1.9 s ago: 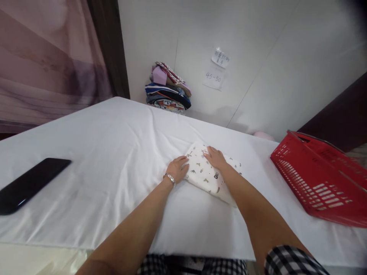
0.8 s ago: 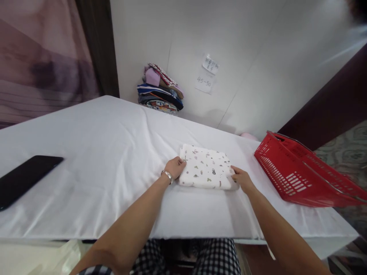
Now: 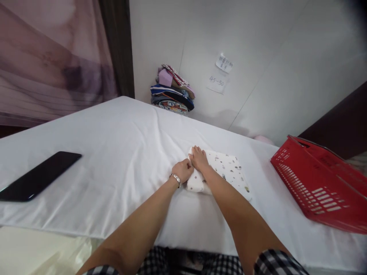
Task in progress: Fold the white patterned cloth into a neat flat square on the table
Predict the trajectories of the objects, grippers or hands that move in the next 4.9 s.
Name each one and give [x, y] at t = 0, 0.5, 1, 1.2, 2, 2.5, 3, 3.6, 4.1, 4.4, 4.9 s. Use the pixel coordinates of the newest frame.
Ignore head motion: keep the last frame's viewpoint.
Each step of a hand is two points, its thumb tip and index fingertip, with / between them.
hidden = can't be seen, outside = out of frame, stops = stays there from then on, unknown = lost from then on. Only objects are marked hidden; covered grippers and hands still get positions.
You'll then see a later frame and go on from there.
white patterned cloth: [218, 173] [218, 173] [218, 173] [218, 173] [218, 173] [222, 176] [221, 176] [221, 182] stops
left hand: [191, 167]/[191, 168] [191, 169]/[191, 170] [191, 169]/[191, 169] [191, 169]/[191, 169] [203, 192]/[206, 181] [190, 188]/[201, 178] [188, 186]/[194, 178] [194, 194]/[203, 186] [189, 192]/[197, 188] [196, 200]/[199, 187] [203, 185]/[198, 171]
right hand: [190, 154]/[191, 148] [192, 157]/[191, 151] [235, 183]/[234, 176] [238, 185]/[238, 177] [238, 184]/[236, 178] [228, 198]/[228, 185] [237, 196]/[230, 185] [243, 203]/[234, 193] [240, 206]/[232, 198] [236, 208]/[228, 198] [217, 197]/[214, 183]

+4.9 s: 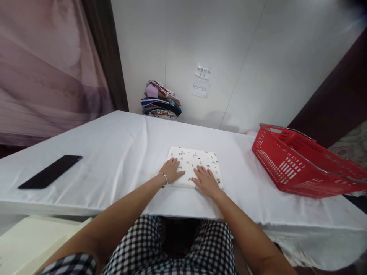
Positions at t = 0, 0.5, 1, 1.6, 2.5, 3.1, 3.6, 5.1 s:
white patterned cloth: [193, 167] [193, 167] [193, 167] [193, 167] [193, 167] [193, 167] [193, 167] [196, 146]
left hand: [183, 172]/[180, 163] [186, 159]/[182, 151] [186, 159]/[182, 151] [188, 155]/[184, 148] [185, 154]/[183, 149] [185, 154]/[183, 149] [185, 154]/[183, 149] [184, 133]/[184, 130]
right hand: [194, 179]/[193, 170] [193, 177]/[192, 168] [201, 157]/[205, 152] unknown

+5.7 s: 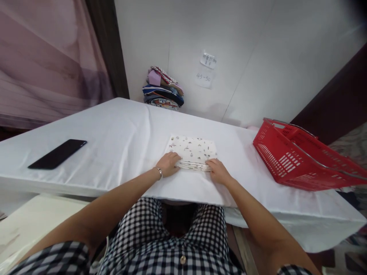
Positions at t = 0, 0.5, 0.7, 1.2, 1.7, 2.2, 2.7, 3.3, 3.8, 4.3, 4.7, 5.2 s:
left hand: [178, 167]/[181, 161] [183, 164]/[184, 160] [184, 162]/[184, 160] [184, 160]/[183, 162] [185, 159]/[184, 161] [185, 163]/[184, 164] [174, 163]/[173, 163] [187, 160]/[188, 154] [185, 160]/[187, 153] [185, 151]/[183, 145] [184, 152]/[182, 145] [189, 147]/[185, 144]
right hand: [213, 171]/[205, 164] [208, 164]/[205, 163] [209, 165]/[205, 163] [211, 165]/[209, 168] [210, 167]/[207, 166] [212, 169]/[209, 169] [212, 168]/[209, 167] [202, 167]/[199, 163] [189, 157]/[193, 152] [208, 161]/[214, 155] [185, 148]/[187, 142] [201, 148]/[206, 143]

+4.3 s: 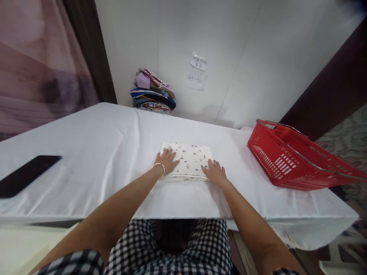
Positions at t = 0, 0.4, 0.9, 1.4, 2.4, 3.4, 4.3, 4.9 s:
left hand: [179, 159]/[176, 151] [178, 160]/[175, 152] [182, 153]/[178, 150] [182, 152]/[178, 145] [179, 151]/[178, 144] [178, 162]/[177, 155] [172, 171]/[174, 172] [173, 179]/[178, 172]
right hand: [204, 167]/[209, 160] [178, 156]/[181, 147] [196, 154]/[201, 147] [195, 154]/[200, 147] [198, 151]/[203, 147] [193, 160]/[195, 153] [193, 173]/[189, 171] [200, 178]/[195, 171]

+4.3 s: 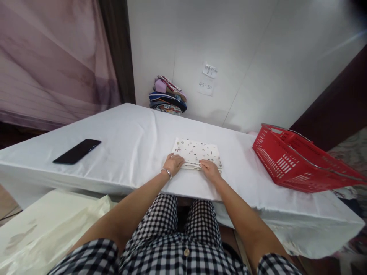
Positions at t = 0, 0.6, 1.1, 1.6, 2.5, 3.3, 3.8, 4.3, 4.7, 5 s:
left hand: [183, 160]/[185, 162] [184, 167]/[188, 162] [196, 169]/[198, 169] [192, 155]/[190, 149] [198, 164]/[198, 157] stops
right hand: [201, 164]/[197, 163] [206, 169]/[202, 163] [209, 168]/[204, 162] [187, 178]/[185, 169] [205, 160]/[206, 155] [200, 149]/[202, 144] [205, 146]/[207, 142] [202, 143]/[205, 140] [209, 145]/[213, 143] [208, 154]/[208, 150]

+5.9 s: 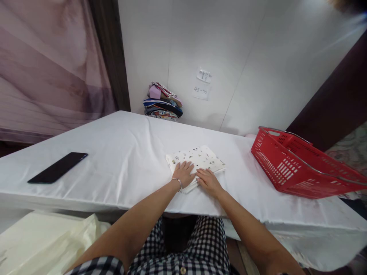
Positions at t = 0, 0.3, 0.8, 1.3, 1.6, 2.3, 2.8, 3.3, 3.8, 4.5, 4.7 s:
white patterned cloth: [195, 165] [195, 165] [195, 165] [195, 165] [196, 165] [196, 164] [196, 166] [199, 161] [191, 168] [188, 171] [188, 171]
right hand: [198, 179]/[194, 174] [204, 178]/[201, 171] [214, 170]/[214, 166] [214, 170]/[214, 167] [214, 170]/[213, 167] [207, 176]/[204, 164] [207, 172]/[202, 163] [224, 171]/[221, 160] [216, 148]/[219, 140] [190, 166]/[189, 160] [186, 164]/[187, 157]

